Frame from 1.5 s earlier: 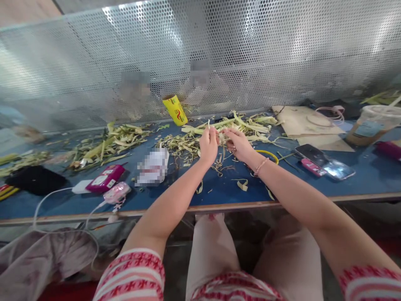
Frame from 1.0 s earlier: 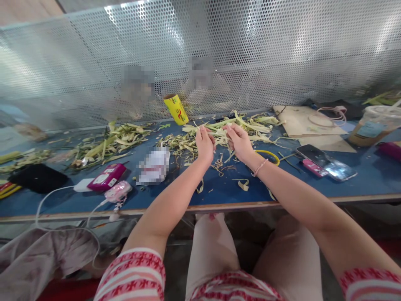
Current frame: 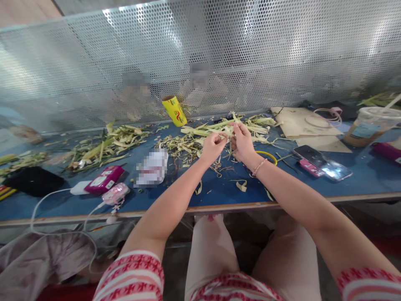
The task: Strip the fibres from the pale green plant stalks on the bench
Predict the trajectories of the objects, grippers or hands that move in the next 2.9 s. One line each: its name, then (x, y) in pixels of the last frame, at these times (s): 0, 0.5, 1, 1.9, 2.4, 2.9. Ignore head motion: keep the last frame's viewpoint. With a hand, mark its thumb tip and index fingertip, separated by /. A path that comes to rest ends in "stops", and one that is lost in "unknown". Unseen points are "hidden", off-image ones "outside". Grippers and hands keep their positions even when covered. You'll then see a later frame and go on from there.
left hand: (227, 139)/(228, 139) (226, 143)/(230, 138) (222, 127)/(222, 141) (227, 127)/(225, 140) (228, 135)/(225, 138) unknown

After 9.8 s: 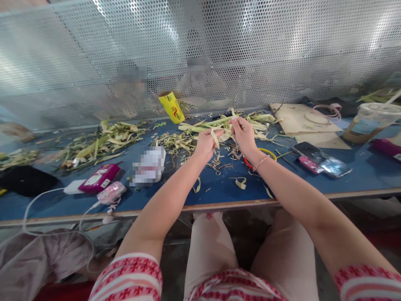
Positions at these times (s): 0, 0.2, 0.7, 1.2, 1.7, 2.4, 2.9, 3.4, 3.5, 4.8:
left hand: (227, 126)/(219, 135) (226, 125)/(220, 134) (221, 124)/(220, 133) (218, 127)/(219, 134) (216, 125)/(213, 135) (218, 126)/(217, 132) (201, 122)/(213, 132) (217, 132)/(217, 131) (219, 134)/(219, 133) (227, 132)/(226, 135)
right hand: (232, 116)/(229, 125) (233, 116)/(229, 125) (220, 135)/(223, 131) (220, 135)/(225, 133) (219, 136)/(224, 136) (216, 131)/(224, 134) (234, 117)/(228, 125) (235, 119)/(233, 118) stops

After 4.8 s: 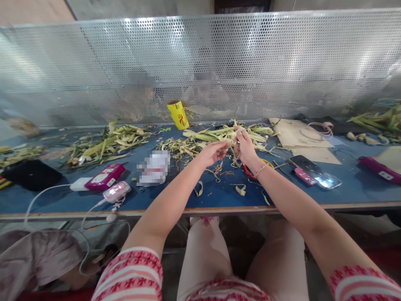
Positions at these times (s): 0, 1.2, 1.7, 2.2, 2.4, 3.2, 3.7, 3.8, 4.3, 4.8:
pale green plant stalk strip: (232, 140) (228, 143) (222, 144) (228, 143) (228, 144) (226, 143) (227, 144) stops
left hand: (229, 141)/(227, 144) (225, 143)/(222, 141) (220, 142)/(218, 141) (228, 147)/(227, 147) (227, 145)/(225, 148) (227, 142)/(225, 145) (226, 146)/(223, 149) (227, 149)/(226, 149) (229, 145)/(227, 150) (219, 135)/(225, 143)
right hand: (236, 130)/(233, 127) (232, 133)/(232, 136) (225, 144)/(227, 142) (233, 137)/(227, 133) (233, 143)/(228, 131) (227, 146)/(226, 134) (228, 142)/(228, 140) (227, 144)/(225, 141) (223, 141)/(222, 146) (226, 139)/(223, 144)

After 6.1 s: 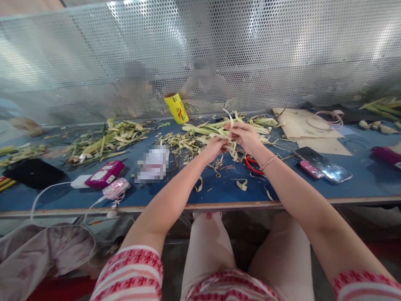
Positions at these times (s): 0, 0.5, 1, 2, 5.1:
left hand: (229, 140)/(228, 142) (228, 139)/(226, 141) (227, 136)/(226, 138) (226, 135)/(226, 137) (223, 127)/(224, 129)
right hand: (230, 130)/(227, 128) (226, 128)/(229, 130) (229, 133)/(230, 128) (225, 139)/(222, 133) (238, 118)/(236, 122)

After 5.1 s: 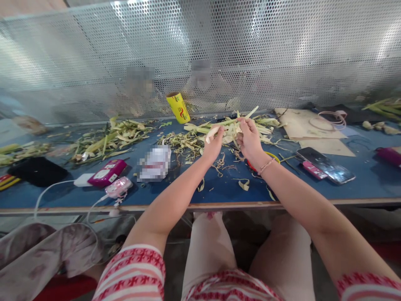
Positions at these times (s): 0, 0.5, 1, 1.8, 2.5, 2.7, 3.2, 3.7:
pale green plant stalk strip: (232, 123) (235, 124) (228, 128) (229, 124) (233, 128) (229, 126) (228, 130) (229, 134)
left hand: (225, 126)/(226, 128) (224, 125)/(228, 132) (224, 125)/(225, 136) (217, 122)/(222, 130) (230, 126)/(229, 135) (225, 125)/(225, 136) (230, 130)/(226, 136) (234, 137)/(232, 139)
right hand: (241, 117)/(238, 121) (246, 116)/(244, 120) (232, 122)/(230, 127) (237, 120)/(235, 123) (241, 118)/(239, 122) (233, 122)/(232, 126) (229, 129)/(228, 133) (229, 127)/(229, 131)

